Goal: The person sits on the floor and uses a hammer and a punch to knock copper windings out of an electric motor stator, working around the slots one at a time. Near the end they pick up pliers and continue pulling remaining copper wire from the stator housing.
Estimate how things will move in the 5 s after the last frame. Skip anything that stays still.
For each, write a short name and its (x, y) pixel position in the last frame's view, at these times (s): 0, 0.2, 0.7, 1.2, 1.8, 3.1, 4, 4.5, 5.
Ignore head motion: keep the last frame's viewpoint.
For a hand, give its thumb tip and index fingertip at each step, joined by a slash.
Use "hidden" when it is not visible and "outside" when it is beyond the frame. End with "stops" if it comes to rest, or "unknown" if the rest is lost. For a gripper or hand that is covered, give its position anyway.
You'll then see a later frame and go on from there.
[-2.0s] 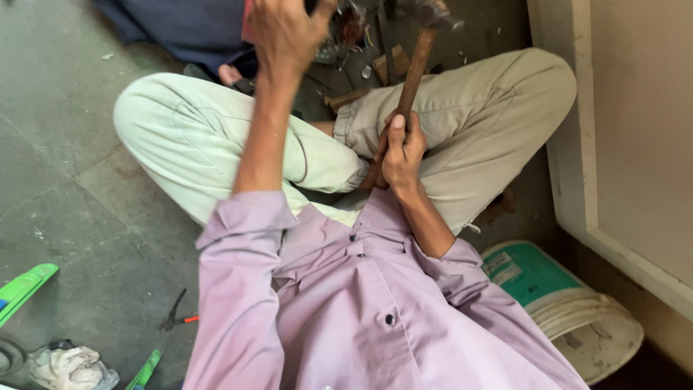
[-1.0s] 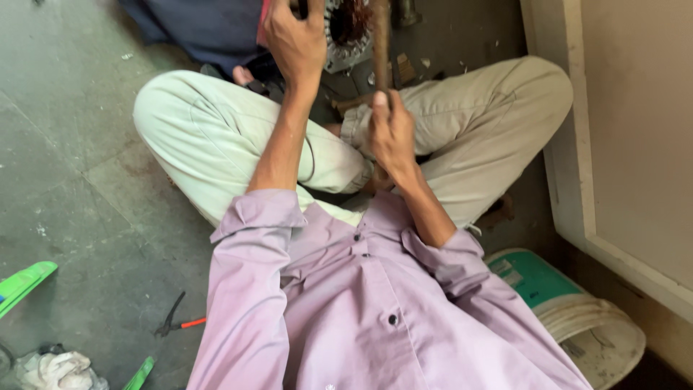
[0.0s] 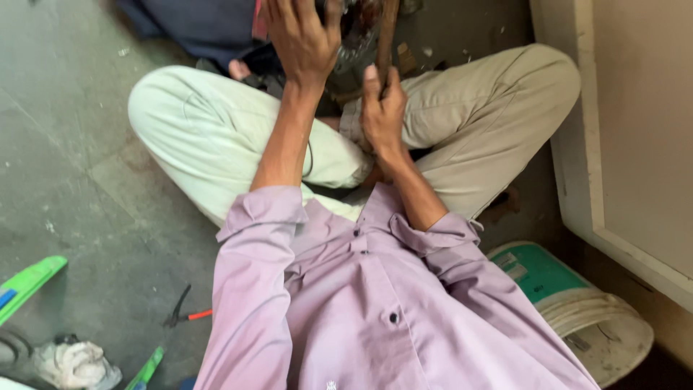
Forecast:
wooden-handled hammer: (386, 46) (383, 43) (369, 43) (359, 42) (343, 53) (348, 28) (389, 46) (416, 35) (397, 21)
metal punch: (307, 1) (321, 5) (356, 14) (303, 32) (301, 2) outside outside outside outside
motor stator with copper windings: (355, 26) (355, 26) (365, 43) (360, 35) (347, 34) (335, 22) (343, 4) stops
right hand: (370, 73)/(370, 82) (354, 64)/(367, 76) (336, 75)/(356, 77) (327, 77)/(349, 78) (308, 77)/(336, 81) (321, 61)/(338, 66) (386, 79)/(386, 83) (398, 62)/(398, 60) (388, 48)/(392, 39)

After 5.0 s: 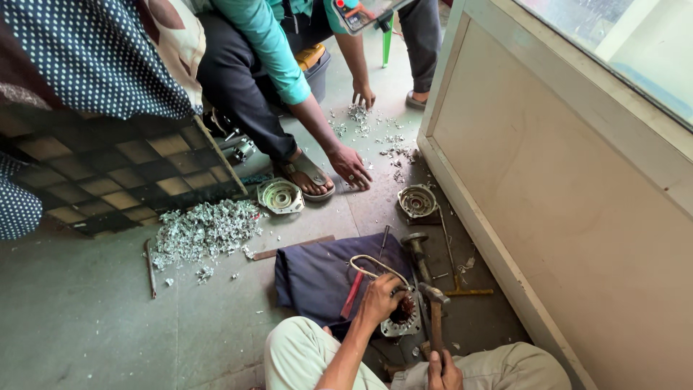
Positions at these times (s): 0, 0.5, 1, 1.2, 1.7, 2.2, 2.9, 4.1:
wooden-handled hammer: (436, 329) (427, 329) (430, 337) (445, 339) (431, 337) (457, 345) (428, 333) (447, 328)
metal punch: (395, 291) (394, 291) (395, 294) (396, 294) (397, 293) (394, 295) (386, 283) (413, 299)
left hand: (404, 293)/(403, 284) (403, 293)/(402, 283) (404, 293)/(403, 283) (404, 294)/(404, 280) (404, 295)/(402, 286) (404, 297)/(401, 285) (387, 282)/(390, 275) (412, 297)/(412, 289)
right hand: (431, 346)/(434, 341) (425, 342)/(424, 341) (431, 357)/(429, 358) (442, 365)/(437, 369) (447, 371)/(446, 372) (446, 372)/(447, 375) (438, 361)/(436, 372) (423, 330)/(430, 335)

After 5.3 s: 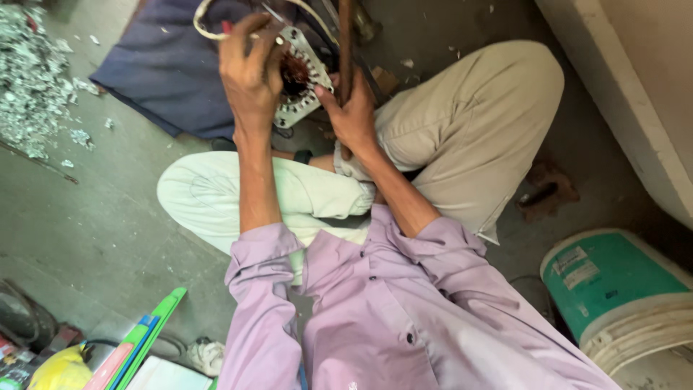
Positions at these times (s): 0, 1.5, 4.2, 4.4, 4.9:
wooden-handled hammer: (346, 52) (391, 50) (362, 63) (361, 69) (354, 77)
metal punch: (276, 43) (287, 48) (274, 46) (256, 68) (260, 71)
left hand: (279, 44)/(275, 31) (293, 43)/(285, 23) (281, 41)/(272, 35) (283, 45)/(273, 36) (281, 47)/(273, 42)
right hand: (320, 87)/(336, 80) (383, 98)/(386, 104) (331, 84)/(347, 82) (329, 90)/(344, 86) (324, 97)/(343, 91)

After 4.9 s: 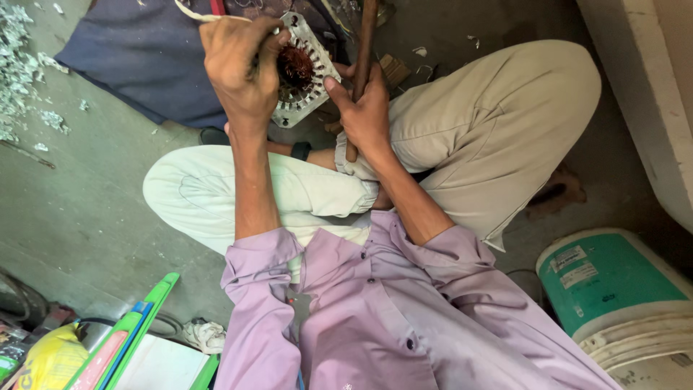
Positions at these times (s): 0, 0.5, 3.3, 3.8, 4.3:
wooden-handled hammer: (363, 60) (363, 52) (562, 78) (445, 41) (364, 36)
metal punch: (260, 56) (280, 40) hidden outside hidden
motor stator with copper windings: (297, 69) (295, 65) (307, 51) stops
right hand: (329, 82)/(350, 75) (331, 72)/(349, 70) (435, 121)/(416, 121) (430, 95)/(413, 102) (343, 56)/(351, 60)

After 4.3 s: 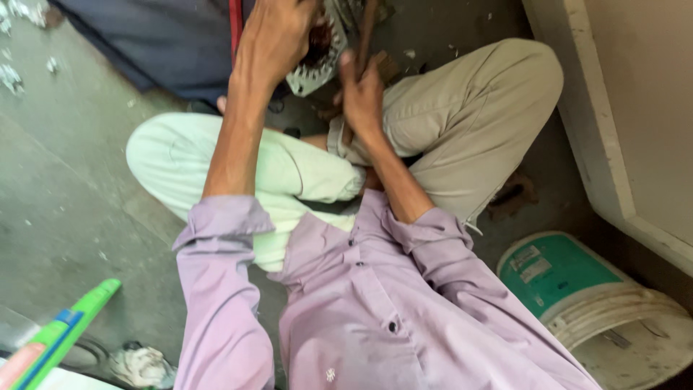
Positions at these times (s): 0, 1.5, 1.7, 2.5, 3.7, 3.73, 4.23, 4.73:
wooden-handled hammer: (364, 46) (357, 51) (354, 53) (336, 40) (379, 61) (378, 59) (377, 29) (373, 32)
motor stator with copper windings: (316, 48) (306, 53) (304, 52) (296, 59) (317, 18) (315, 18) (314, 12) outside
left hand: (304, 20)/(313, 8) (320, 35)/(322, 32) outside (289, 36)/(296, 34) outside outside outside outside
right hand: (346, 59)/(349, 66) (320, 76)/(343, 72) (319, 76)/(340, 74) (305, 71)/(329, 64) (382, 15)/(382, 29) (379, 13)/(380, 27) (345, 22)/outside (345, 18)/outside

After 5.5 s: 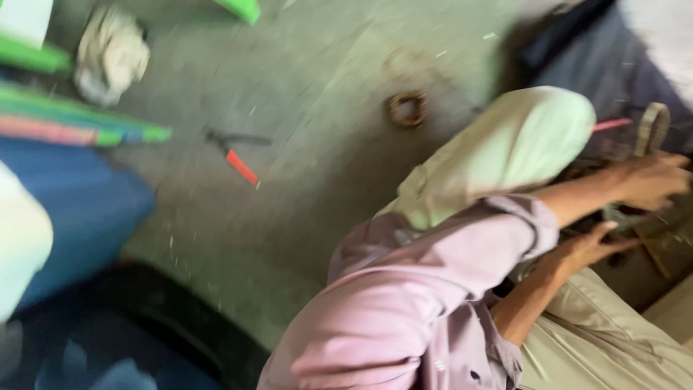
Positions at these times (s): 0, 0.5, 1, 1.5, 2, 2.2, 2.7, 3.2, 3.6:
motor stator with copper windings: (631, 193) (633, 187) (637, 198) (635, 198) (634, 199) (634, 201) (644, 196) (611, 205) (645, 198)
off-white rag: (112, 54) (112, 54) (112, 54) (112, 54) (114, 54) (115, 54) (117, 53) (252, 80) (181, 91)
right hand: (617, 214)/(633, 208) (625, 203)/(656, 205) (616, 190)/(653, 199) (616, 191)/(657, 196) (624, 193)/(670, 195) (618, 194)/(664, 197) (614, 210)/(649, 218) (610, 210)/(656, 210) (610, 208)/(652, 218)

